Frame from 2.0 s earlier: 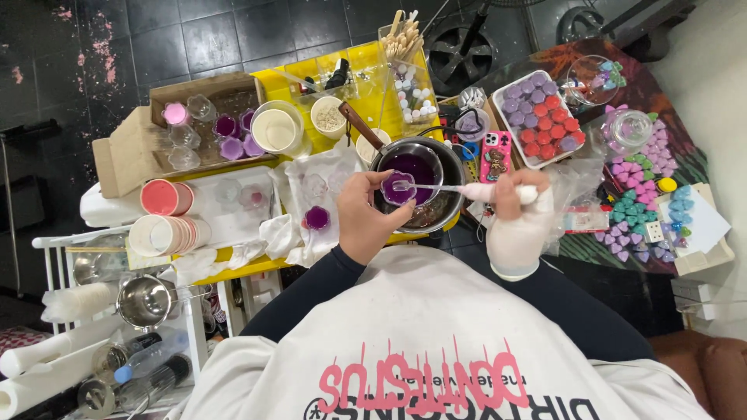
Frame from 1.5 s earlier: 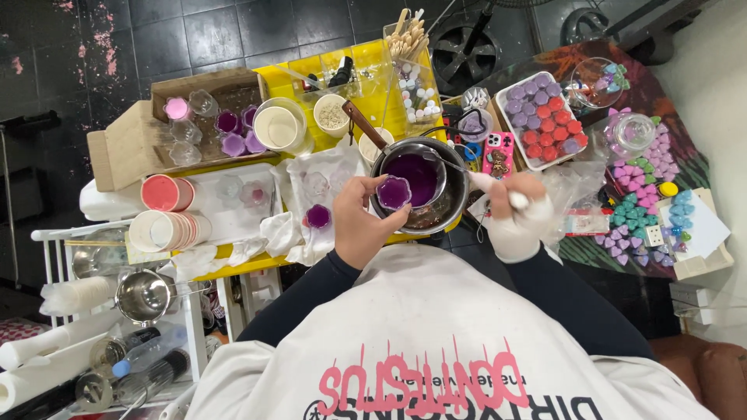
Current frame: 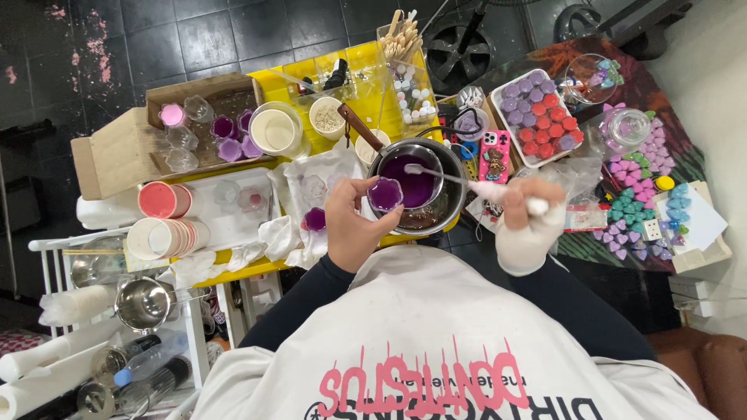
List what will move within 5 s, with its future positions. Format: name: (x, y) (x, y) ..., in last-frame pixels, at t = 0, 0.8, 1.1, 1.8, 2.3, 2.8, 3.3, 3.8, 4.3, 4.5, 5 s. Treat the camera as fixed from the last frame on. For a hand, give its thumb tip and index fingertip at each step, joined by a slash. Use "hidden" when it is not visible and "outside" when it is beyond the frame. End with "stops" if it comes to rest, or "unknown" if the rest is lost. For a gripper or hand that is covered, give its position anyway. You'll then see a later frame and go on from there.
long metal spoon with pink-white wrapped handle: (473, 186) (453, 171) (467, 178) (470, 196) (473, 200) (474, 191) (464, 207) (461, 171) (452, 169) (464, 167) (467, 206)
flower-shaped cup of purple wax: (385, 194) (376, 205) (391, 201) (395, 199) (394, 198) (396, 196) (394, 198) (388, 204) (385, 205) (388, 202) (406, 194)
left hand: (398, 208)/(375, 187) (386, 218)/(365, 194) (400, 215)/(382, 188) (405, 214)/(387, 186) (404, 212)/(386, 186) (407, 210)/(388, 184) (404, 214)/(387, 187) (400, 217)/(380, 193) (397, 218)/(377, 194) (400, 216)/(380, 193) (417, 207)/(397, 183)
right hand: (513, 194)/(520, 189) (488, 158)/(491, 160) (512, 160)/(514, 163) (513, 207)/(516, 202) (522, 204)/(521, 197) (522, 197)/(523, 189) (494, 222)/(504, 217) (488, 170)/(491, 166) (485, 151)/(487, 154) (502, 149)/(504, 150) (495, 217)/(503, 219)

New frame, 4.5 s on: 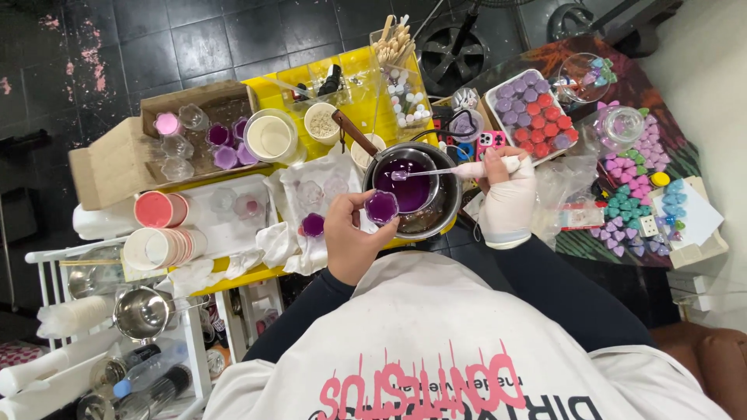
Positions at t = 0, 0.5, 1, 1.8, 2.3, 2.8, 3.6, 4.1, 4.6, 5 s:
long metal spoon with pink-white wrapped handle: (455, 170) (457, 209) (453, 182) (457, 168) (451, 205) (467, 183) (469, 172) (454, 212) (455, 177) (454, 174)
flower-shaped cup of purple wax: (381, 207) (398, 198) (390, 203) (378, 212) (393, 197) (387, 201) (388, 200) (393, 198) (385, 202) (383, 203)
left hand: (393, 220)/(372, 197) (409, 210)/(389, 187) (404, 216)/(381, 191) (390, 226)/(369, 200) (404, 214)/(386, 188) (397, 216)/(382, 188) (399, 214)/(381, 189) (405, 213)/(386, 186) (396, 216)/(378, 189) (394, 217)/(376, 190)
right hand: (493, 152)/(495, 153) (486, 220)/(494, 222) (471, 180)/(474, 177) (498, 146)/(497, 148) (483, 206)/(493, 205) (491, 182)/(496, 182) (511, 157)/(515, 159) (484, 216)/(497, 222) (478, 173)/(485, 173) (490, 158)/(494, 161)

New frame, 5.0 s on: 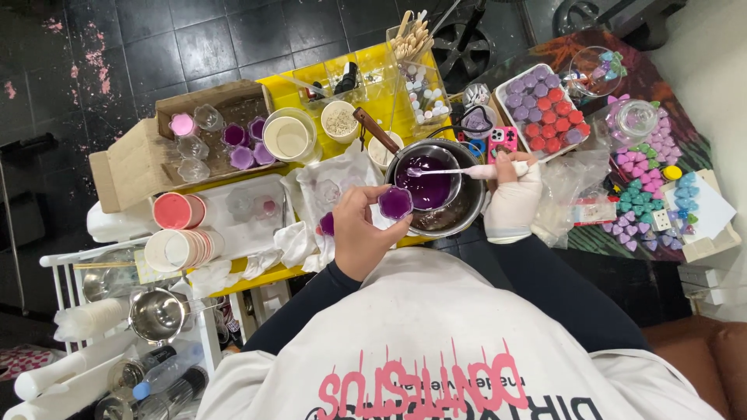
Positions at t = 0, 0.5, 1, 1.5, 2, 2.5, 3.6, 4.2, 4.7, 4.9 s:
long metal spoon with pink-white wrapped handle: (466, 171) (467, 199) (486, 181) (458, 175) (480, 181) (492, 196) (487, 188) (488, 199) (462, 174) (466, 172)
flower-shaped cup of purple wax: (396, 203) (407, 197) (400, 202) (393, 204) (406, 198) (411, 197) (408, 202) (406, 205) (396, 211) (396, 209)
left hand: (407, 217)/(389, 191) (418, 213)/(399, 186) (411, 216)/(393, 189) (405, 217)/(387, 190) (416, 214)/(397, 186) (421, 213)/(403, 183) (419, 217)/(399, 189) (417, 220)/(398, 192) (408, 225)/(388, 198) (409, 223)/(389, 197)
right hand: (503, 155)/(506, 158) (510, 197)/(511, 197) (505, 185)/(514, 192) (489, 160)/(491, 163) (526, 167)/(529, 170) (527, 205)/(537, 208) (535, 175)/(539, 178) (520, 208)/(530, 210) (488, 159)/(493, 161) (501, 157)/(506, 160)

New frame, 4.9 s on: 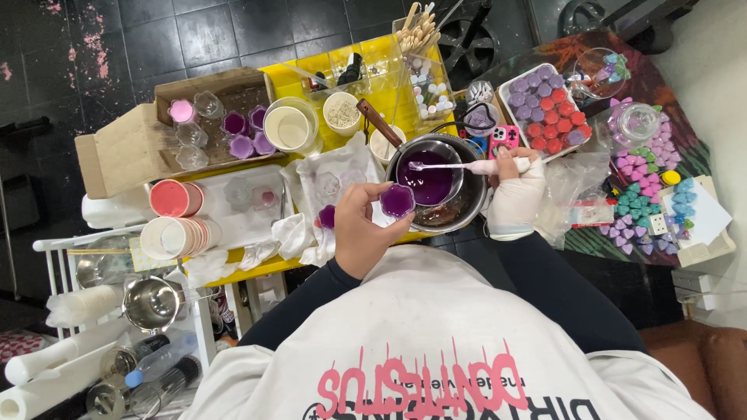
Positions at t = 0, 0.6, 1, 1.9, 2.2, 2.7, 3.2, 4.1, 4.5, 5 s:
long metal spoon with pink-white wrapped handle: (468, 166) (475, 208) (491, 178) (489, 169) (492, 197) (503, 179) (475, 172) (483, 223) (483, 173) (471, 169)
flower-shaped cup of purple wax: (397, 201) (415, 192) (404, 195) (409, 198) (422, 195) (415, 198) (402, 200) (421, 195) (411, 201) (401, 202)
left hand: (409, 215)/(390, 188) (425, 207)/(406, 179) (416, 210)/(395, 183) (419, 213)/(402, 185) (432, 210)/(414, 179) (426, 213)/(408, 184) (415, 213)/(395, 187) (431, 211)/(412, 182) (421, 215)/(403, 187) (413, 216)/(394, 188)
right hand: (503, 151)/(508, 154) (507, 217)/(521, 218) (525, 177)/(531, 180) (534, 157)/(537, 159) (533, 195)/(539, 194) (537, 183)/(543, 183) (508, 158)/(509, 163) (506, 240)/(525, 243) (502, 172)/(507, 175) (506, 154)/(509, 156)

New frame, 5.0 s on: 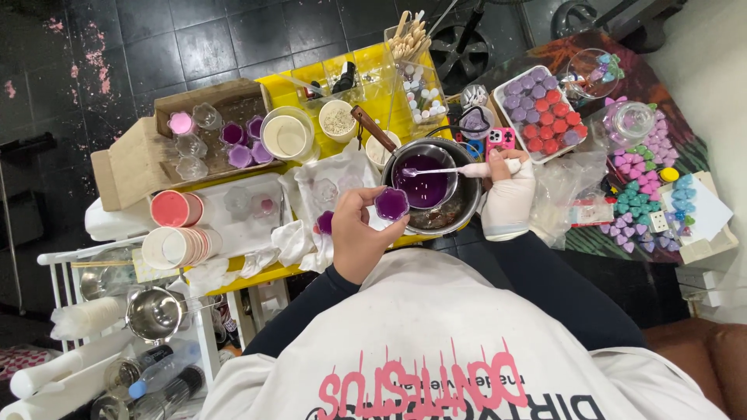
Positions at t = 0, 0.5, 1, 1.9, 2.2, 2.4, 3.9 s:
long metal spoon with pink-white wrapped handle: (461, 170) (479, 190) (494, 173) (478, 170) (481, 197) (475, 215) (480, 198)
flower-shaped cup of purple wax: (391, 204) (408, 195) (412, 198) (399, 200) (412, 199) stops
left hand: (403, 218)/(383, 191) (419, 211)/(398, 183) (423, 213)/(402, 184) (411, 215)/(391, 187) (422, 213)/(403, 185) stops
right hand: (495, 154)/(499, 156) (519, 178)/(524, 178) (522, 177)/(528, 177) (520, 157)/(523, 160) (522, 188)/(527, 188) (499, 229)/(514, 230) (520, 190)/(525, 189)

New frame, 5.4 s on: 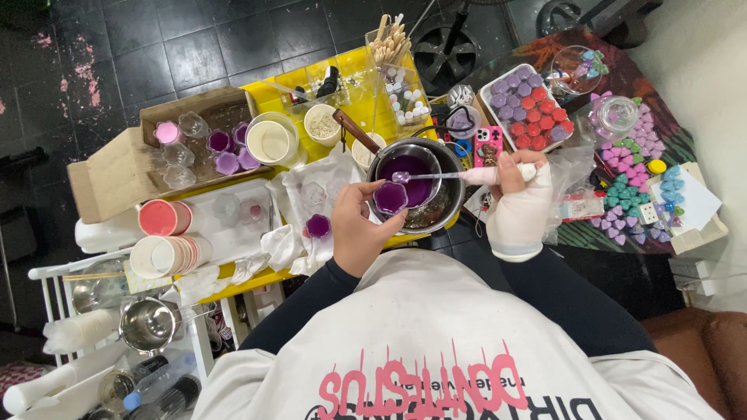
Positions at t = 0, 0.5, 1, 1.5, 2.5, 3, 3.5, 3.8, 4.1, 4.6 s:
long metal spoon with pink-white wrapped handle: (463, 175) (456, 216) (461, 174) (455, 178) (457, 183) (457, 185) (454, 187) (458, 183) (440, 213) (445, 196)
flower-shaped cup of purple wax: (390, 197) (392, 198) (344, 214) (338, 228) (344, 223) (352, 222) (352, 222) (352, 222) hidden hidden
empty clear flower-shaped cup: (338, 187) (338, 187) (338, 187) (338, 187) (338, 187) (338, 187) (338, 187) (345, 190) (342, 209) (355, 224)
left hand: (401, 212)/(381, 185) (403, 213)/(383, 183) (355, 225)/(337, 202) (347, 242)/(335, 217) (348, 240)/(343, 215) (354, 206)/(335, 182) (350, 204)/(337, 183) (353, 200)/(342, 171) (355, 219)/(335, 185) (365, 238)/(351, 201)
right hand: (506, 157)/(509, 160) (487, 225)/(501, 234) (505, 163)/(508, 165) (494, 167)/(498, 168) (490, 169)/(493, 173) (489, 171)/(491, 176) (481, 186)/(484, 185) (471, 194)/(479, 188) (442, 218)/(450, 214) (445, 200)/(451, 194)

